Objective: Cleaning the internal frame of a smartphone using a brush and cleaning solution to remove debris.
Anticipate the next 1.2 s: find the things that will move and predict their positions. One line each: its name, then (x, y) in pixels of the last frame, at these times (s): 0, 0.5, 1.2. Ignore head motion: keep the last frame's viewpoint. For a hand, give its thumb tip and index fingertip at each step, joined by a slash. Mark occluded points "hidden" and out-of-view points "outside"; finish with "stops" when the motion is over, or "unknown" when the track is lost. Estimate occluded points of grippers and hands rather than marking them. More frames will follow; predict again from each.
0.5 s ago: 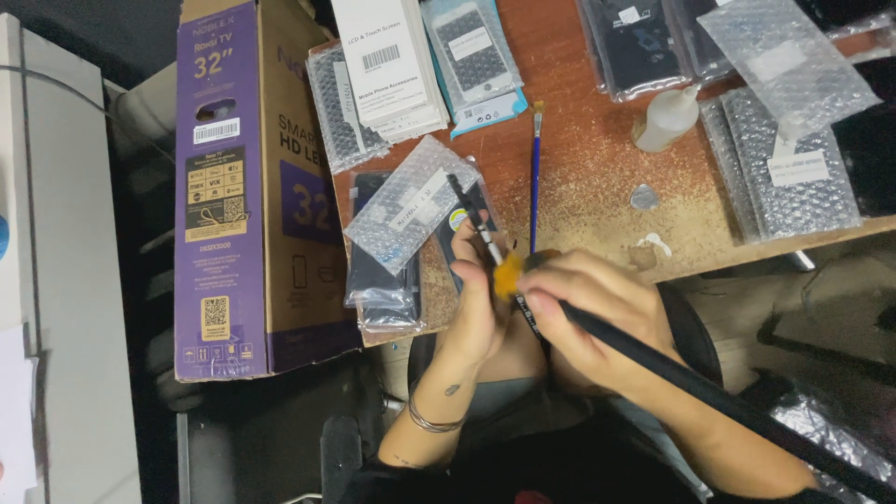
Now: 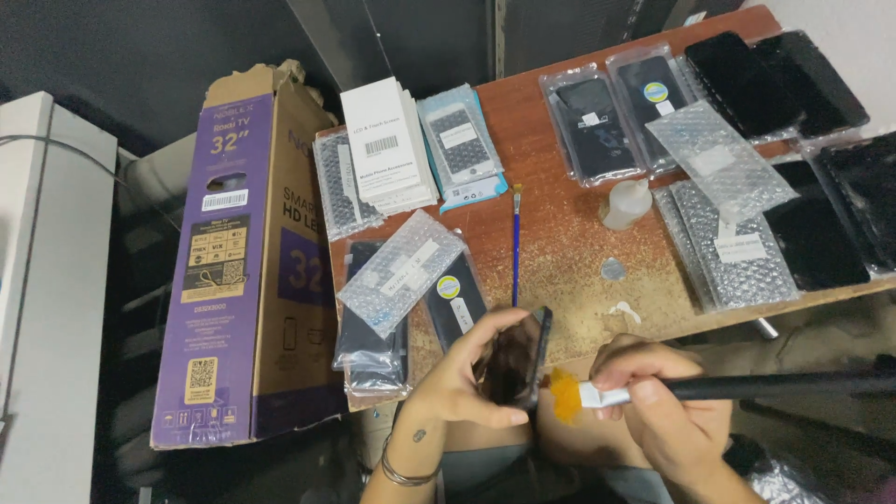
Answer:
black smartphone frame: (521, 358) (508, 367) (534, 342)
large black brush with orange bristles: (728, 388) (702, 368) (715, 375)
left hand: (518, 409)/(522, 309) (501, 429)/(527, 328) (514, 405)/(553, 323)
right hand: (633, 378)/(596, 383) (599, 374)/(567, 386) (611, 330)/(586, 324)

